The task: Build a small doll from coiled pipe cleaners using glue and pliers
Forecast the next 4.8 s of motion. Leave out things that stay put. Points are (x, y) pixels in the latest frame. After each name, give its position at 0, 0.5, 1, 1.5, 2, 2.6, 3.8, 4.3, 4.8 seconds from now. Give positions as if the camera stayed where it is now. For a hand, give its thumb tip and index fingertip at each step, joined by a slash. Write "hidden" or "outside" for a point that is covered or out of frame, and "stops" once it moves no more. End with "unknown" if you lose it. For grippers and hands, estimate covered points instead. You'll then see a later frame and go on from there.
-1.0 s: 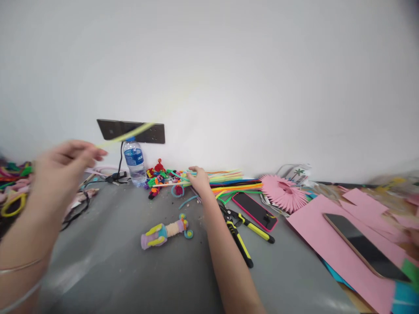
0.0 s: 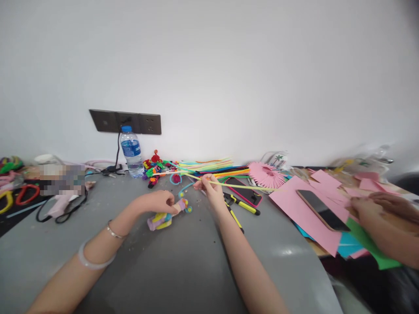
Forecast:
pastel pipe cleaner doll: (166, 217) (176, 194) (178, 196) (178, 196) (179, 196) (179, 196) (179, 199) stops
pale yellow pipe cleaner: (226, 185) (219, 185) (215, 189) (214, 189) (210, 184) (206, 184) (208, 181) stops
left hand: (178, 211)/(169, 211) (182, 191)/(179, 189) (182, 193)/(180, 188) (178, 189)/(178, 189) (176, 183)/(177, 191) (178, 183)/(181, 184) (177, 186)/(175, 189) (176, 186)/(176, 183) (176, 185)/(177, 185)
right hand: (202, 176)/(203, 180) (194, 184)/(193, 183) (187, 185)/(191, 187) (187, 185)/(192, 188) (187, 184)/(189, 186) (188, 183)/(186, 186) (186, 186)/(185, 188) (185, 187)/(187, 189) (184, 187)/(183, 186)

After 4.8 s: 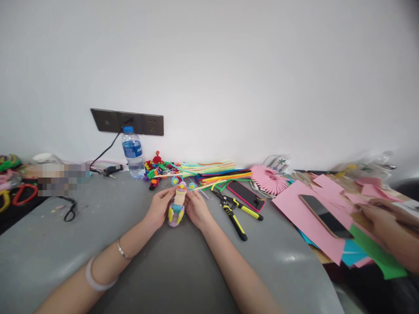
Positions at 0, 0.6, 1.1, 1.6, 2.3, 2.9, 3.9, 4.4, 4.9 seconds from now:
pale yellow pipe cleaner: (209, 184) (211, 185) (215, 189) (208, 186) (209, 186) (207, 182) (195, 174) (190, 175) (190, 175)
black and yellow pliers: (234, 209) (234, 209) (234, 209) (234, 209) (234, 209) (234, 209) (231, 206) (242, 217) (217, 226)
left hand: (178, 188)/(179, 189) (183, 197)/(184, 190) (182, 201)/(186, 192) (179, 207)/(187, 199) (179, 206)/(185, 203) (179, 204)/(187, 198) (178, 207)/(183, 205) (177, 207)/(182, 204) (176, 208)/(184, 202)
right hand: (187, 191)/(185, 189) (190, 191)/(190, 192) (188, 195)/(191, 196) (189, 196)/(190, 196) (189, 193)/(186, 192) (187, 193)/(185, 191) (229, 221)/(237, 200) (251, 232)/(248, 222) (223, 243)/(212, 231)

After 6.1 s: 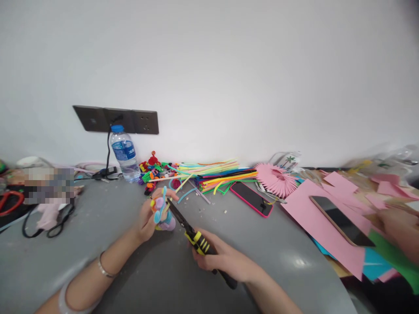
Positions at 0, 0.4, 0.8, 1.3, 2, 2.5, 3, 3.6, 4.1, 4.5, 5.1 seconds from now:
pastel pipe cleaner doll: (162, 212) (161, 215) (160, 216) (160, 206) (160, 193) (160, 192) (162, 193) (161, 194) (163, 194) (165, 195) (167, 194)
pale yellow pipe cleaner: (185, 182) (166, 207) (165, 211) (167, 199) hidden hidden hidden hidden hidden hidden hidden
black and yellow pliers: (199, 242) (196, 246) (197, 250) (203, 236) (224, 211) (229, 220) stops
left hand: (159, 208)/(175, 203) (155, 213)/(174, 203) (157, 217)/(173, 204) (156, 204)/(170, 200) (163, 191)/(163, 190) (165, 191)/(163, 187) (163, 190)/(164, 182) (157, 183)/(161, 180) (159, 182)/(164, 183) (160, 184)/(161, 186) (161, 186)/(160, 187)
right hand: (202, 267)/(193, 250) (198, 275)/(189, 256) (198, 280)/(188, 258) (201, 257)/(194, 240) (216, 211)/(212, 201) (163, 180)/(167, 185) (170, 183)/(174, 179) (171, 183)/(173, 182) (172, 183)/(174, 181) (170, 184)/(173, 183) (173, 181)/(176, 180)

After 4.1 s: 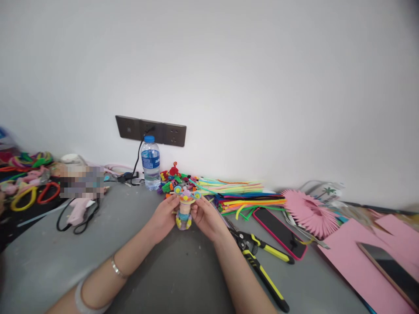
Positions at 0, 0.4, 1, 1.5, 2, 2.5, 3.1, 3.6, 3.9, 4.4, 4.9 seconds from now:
left hand: (182, 196)/(185, 197) (183, 198)/(183, 199) (184, 201)/(181, 200) (184, 203)/(182, 202) (186, 205)/(178, 206) (182, 202)/(177, 205) (181, 199)/(177, 202) (180, 198)/(177, 200) (182, 201)/(179, 198) stops

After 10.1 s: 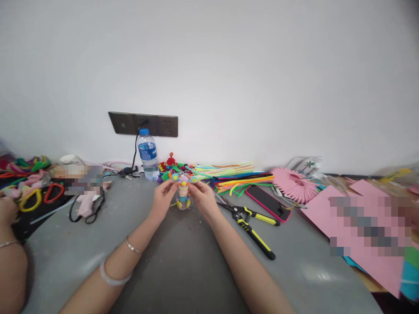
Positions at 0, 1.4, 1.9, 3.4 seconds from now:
left hand: (179, 184)/(180, 183) (185, 193)/(182, 187) stops
right hand: (188, 185)/(185, 179) (184, 191)/(184, 182) (186, 188)/(187, 182) (187, 188)/(187, 188)

